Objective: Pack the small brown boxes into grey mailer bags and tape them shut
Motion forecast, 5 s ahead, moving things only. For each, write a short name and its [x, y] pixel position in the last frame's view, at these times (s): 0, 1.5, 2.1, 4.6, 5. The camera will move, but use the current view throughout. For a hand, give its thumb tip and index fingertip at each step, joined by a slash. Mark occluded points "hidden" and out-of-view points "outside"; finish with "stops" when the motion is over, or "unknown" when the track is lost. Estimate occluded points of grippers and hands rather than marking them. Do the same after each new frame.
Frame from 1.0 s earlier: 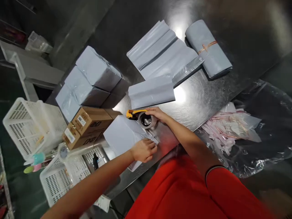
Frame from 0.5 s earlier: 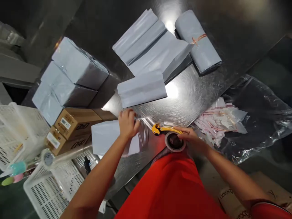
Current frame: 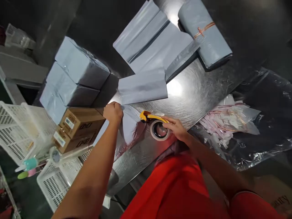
yellow tape dispenser: [156, 126] [134, 126] [113, 146] [139, 157] [140, 154]
grey wrapped parcel: [122, 129] [96, 173] [92, 178] [113, 184] [102, 187]
left hand: [116, 105]/[119, 105] [53, 181]/[71, 170] [85, 172]/[69, 160] [76, 169]/[78, 160] [123, 206]/[132, 185]
right hand: [163, 126]/[160, 118] [140, 130]/[137, 117] [115, 141]/[110, 136] [144, 155]/[135, 146] [142, 149]/[134, 143]

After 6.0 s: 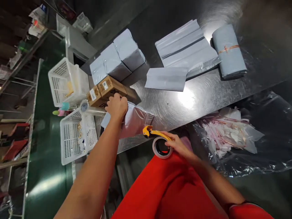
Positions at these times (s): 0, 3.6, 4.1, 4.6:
yellow tape dispenser: [159, 142] [196, 110] stops
grey wrapped parcel: [129, 120] [142, 34] stops
grey mailer bag: [166, 79] [169, 83] [177, 64] [177, 65]
right hand: [166, 143]/[157, 133] [179, 79]/[179, 75] [151, 72]/[154, 67] [106, 83]/[114, 79]

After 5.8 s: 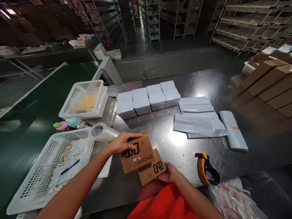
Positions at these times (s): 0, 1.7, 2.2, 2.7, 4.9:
small brown box: [136, 152] [143, 167] hidden hidden [145, 172]
grey mailer bag: [194, 125] [194, 125] [194, 126] [201, 114] [173, 139]
right hand: [160, 164]/[155, 168] [157, 163]/[157, 152] [193, 135]/[192, 131] [207, 113]/[203, 116] unknown

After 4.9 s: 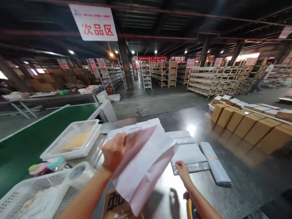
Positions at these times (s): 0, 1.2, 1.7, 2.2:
grey mailer bag: [142, 163] [137, 165] [119, 147] [108, 144]
left hand: [128, 138]/[130, 140] [120, 148]/[122, 149] [111, 164]/[115, 161] [110, 176]/[113, 170]

